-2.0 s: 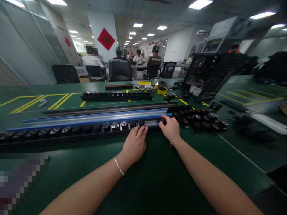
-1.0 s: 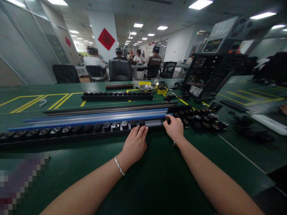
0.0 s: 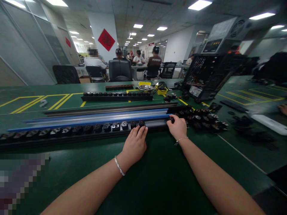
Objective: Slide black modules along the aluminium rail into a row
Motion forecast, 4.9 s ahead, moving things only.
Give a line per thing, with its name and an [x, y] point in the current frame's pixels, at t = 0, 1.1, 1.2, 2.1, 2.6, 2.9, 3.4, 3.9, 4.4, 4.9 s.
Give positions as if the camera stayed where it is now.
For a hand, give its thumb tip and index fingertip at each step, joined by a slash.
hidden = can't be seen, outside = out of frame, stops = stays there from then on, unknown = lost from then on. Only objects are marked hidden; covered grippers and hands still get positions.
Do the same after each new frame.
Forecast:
black socket module: [172, 119] [176, 119] [176, 119] [188, 116] [189, 127] hidden hidden hidden hidden hidden
left hand: [145, 141]/[148, 128] [145, 141]/[149, 128] [145, 141]/[149, 128] [145, 141]/[148, 128] [145, 141]/[148, 128] [145, 141]/[148, 128] [145, 141]/[148, 128] [143, 141]/[143, 130] stops
right hand: [170, 121]/[169, 116] [174, 120]/[173, 116] [174, 120]/[173, 116] [185, 118]/[185, 113] [189, 131]/[185, 127] [189, 127]/[185, 123] [186, 122]/[187, 117] [142, 124]/[142, 117] [141, 123]/[141, 119] [144, 123]/[144, 118]

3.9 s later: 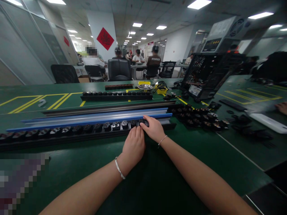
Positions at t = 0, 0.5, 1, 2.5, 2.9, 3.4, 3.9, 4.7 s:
black socket module: [144, 122] [144, 122] [146, 121] [147, 121] [147, 121] [147, 121] [148, 122] [152, 121]
right hand: [142, 123]/[142, 116] [141, 123]/[141, 118] [144, 122]/[144, 117] [145, 122]/[145, 118] [145, 122]/[145, 118] [145, 122]/[145, 118] [146, 122]/[147, 118] [150, 121]/[150, 117]

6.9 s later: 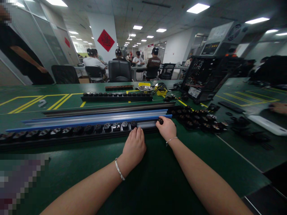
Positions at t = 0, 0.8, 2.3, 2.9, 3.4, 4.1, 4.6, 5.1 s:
black socket module: [161, 121] [163, 120] [170, 119] [172, 118] [174, 118] [176, 117] hidden hidden
right hand: [158, 121]/[158, 117] [162, 121]/[162, 117] [169, 120]/[168, 116] [170, 120]/[170, 116] [172, 120]/[171, 116] [175, 119]/[175, 115] [218, 128]/[222, 124] [198, 119]/[197, 114]

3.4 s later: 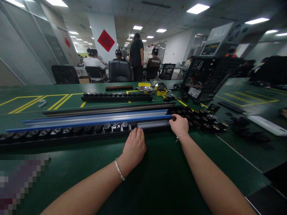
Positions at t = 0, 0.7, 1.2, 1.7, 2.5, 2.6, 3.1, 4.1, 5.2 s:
black socket module: [133, 124] [133, 124] [133, 124] [133, 124] [135, 125] [136, 125] [136, 125] [139, 125] [142, 124]
left hand: [145, 143]/[143, 131] [145, 143]/[144, 131] [145, 143]/[143, 131] [144, 143]/[144, 130] [133, 145]/[134, 131] stops
right hand: [172, 120]/[172, 116] [175, 119]/[175, 115] [218, 128]/[222, 124] [199, 119]/[197, 114] [131, 125]/[134, 122] [132, 125]/[135, 122] [133, 125]/[136, 123] [137, 124]/[139, 122] [139, 124]/[141, 122]

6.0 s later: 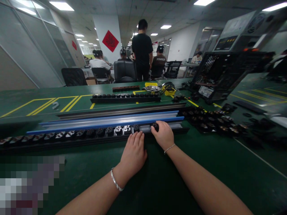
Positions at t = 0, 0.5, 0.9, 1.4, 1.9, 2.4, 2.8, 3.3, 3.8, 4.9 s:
black socket module: [155, 127] [156, 126] [157, 126] [159, 126] [161, 125] [164, 125] [165, 125] [167, 124] [169, 124] [175, 123]
right hand: [153, 126]/[154, 124] [154, 126]/[155, 124] [155, 126]/[156, 124] [157, 125]/[158, 124] [159, 125]/[160, 124] [163, 125]/[164, 125] [164, 124]/[165, 125] [166, 124]/[167, 125] [167, 124]/[169, 124] [173, 123]/[175, 123]

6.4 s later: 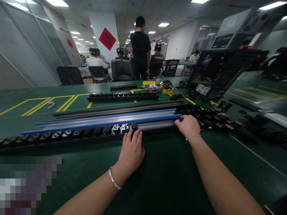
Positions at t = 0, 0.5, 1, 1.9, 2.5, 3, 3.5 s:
black socket module: [181, 119] [182, 119] [184, 118] [186, 118] [188, 118] [205, 116] hidden
right hand: [178, 120]/[180, 120] [180, 120]/[181, 119] [181, 120]/[183, 119] [183, 119]/[185, 118] [185, 119]/[186, 118] [201, 117]/[204, 114] [220, 127]/[226, 126]

